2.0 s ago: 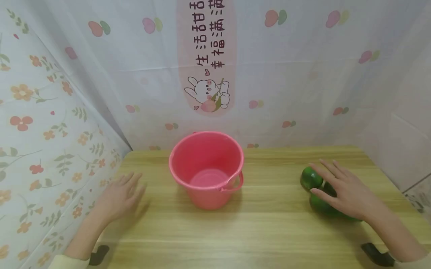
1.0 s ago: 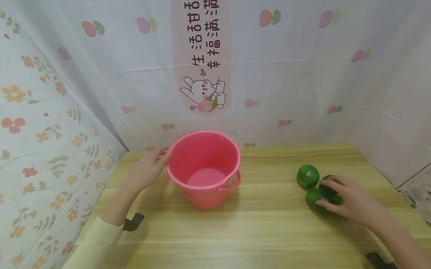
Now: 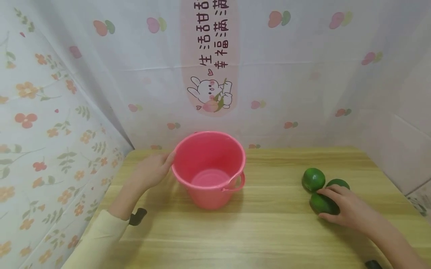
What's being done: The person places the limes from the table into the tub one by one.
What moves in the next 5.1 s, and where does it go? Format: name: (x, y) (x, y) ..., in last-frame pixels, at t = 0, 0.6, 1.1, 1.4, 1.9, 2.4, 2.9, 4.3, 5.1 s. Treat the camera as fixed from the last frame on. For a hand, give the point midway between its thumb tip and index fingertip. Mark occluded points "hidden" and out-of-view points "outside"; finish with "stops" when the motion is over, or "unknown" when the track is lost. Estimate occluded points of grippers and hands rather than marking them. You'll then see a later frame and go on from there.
green lime: (323, 203) (322, 196) (315, 187) (309, 181) (301, 173) (295, 166) (288, 161) (265, 145) (245, 143)
right hand: (322, 207) (320, 200) (314, 190) (308, 184) (300, 174) (294, 168) (288, 163) (264, 148) (245, 147)

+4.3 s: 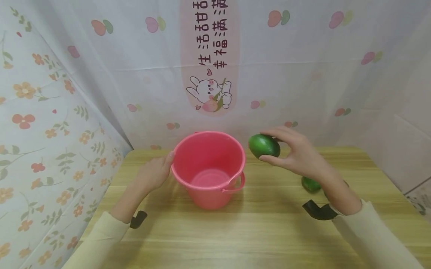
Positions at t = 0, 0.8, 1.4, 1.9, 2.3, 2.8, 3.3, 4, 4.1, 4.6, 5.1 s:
green lime: (264, 146) (247, 145) (234, 147) (228, 149) (220, 181) stops
right hand: (264, 148) (244, 147) (231, 149) (225, 151) (224, 152) (235, 150) (252, 149) (269, 152) (271, 152) (284, 153) (291, 159)

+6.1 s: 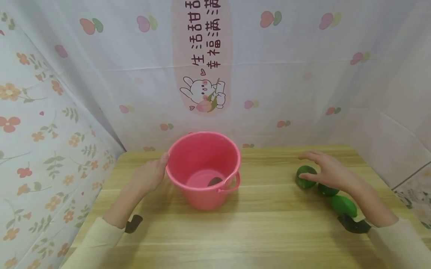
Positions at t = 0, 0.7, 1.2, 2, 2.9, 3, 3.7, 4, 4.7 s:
green lime: (306, 177) (306, 177) (306, 179) (302, 178) (299, 175) (299, 174) (300, 167) (298, 163) (287, 159)
right hand: (301, 168) (303, 176) (304, 180) (303, 179) (299, 174) (300, 173) (302, 166) (301, 164) (295, 160)

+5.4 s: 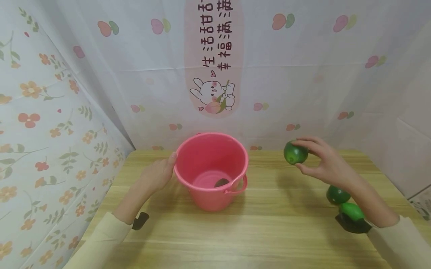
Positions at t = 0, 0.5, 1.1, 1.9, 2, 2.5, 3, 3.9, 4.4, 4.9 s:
green lime: (296, 152) (292, 147) (288, 144) (277, 139) (275, 139) (269, 139) (259, 139) (240, 141) (206, 174) (206, 174)
right hand: (298, 157) (296, 152) (291, 149) (281, 144) (280, 144) (273, 144) (263, 145) (241, 148) (234, 151) (238, 152)

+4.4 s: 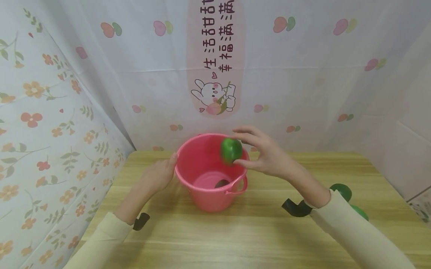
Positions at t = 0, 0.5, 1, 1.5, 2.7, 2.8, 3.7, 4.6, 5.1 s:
right hand: (235, 152) (239, 153) (250, 154) (261, 155) (280, 160) (281, 160) (297, 165) (318, 172) (332, 176)

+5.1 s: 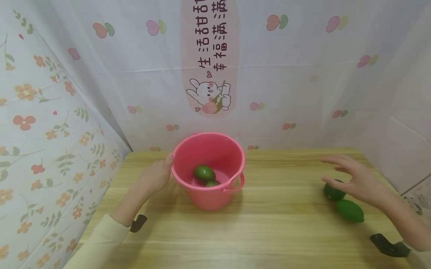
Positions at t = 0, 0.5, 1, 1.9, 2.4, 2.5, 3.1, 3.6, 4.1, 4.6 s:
dark green lime: (334, 191) (334, 191) (334, 191) (332, 190) (332, 189) (332, 189) (331, 189) (329, 186) (325, 179) (320, 179)
right hand: (327, 172) (334, 176) (332, 183) (332, 191) (331, 190) (331, 190) (331, 191) (330, 187) (328, 182) (323, 180)

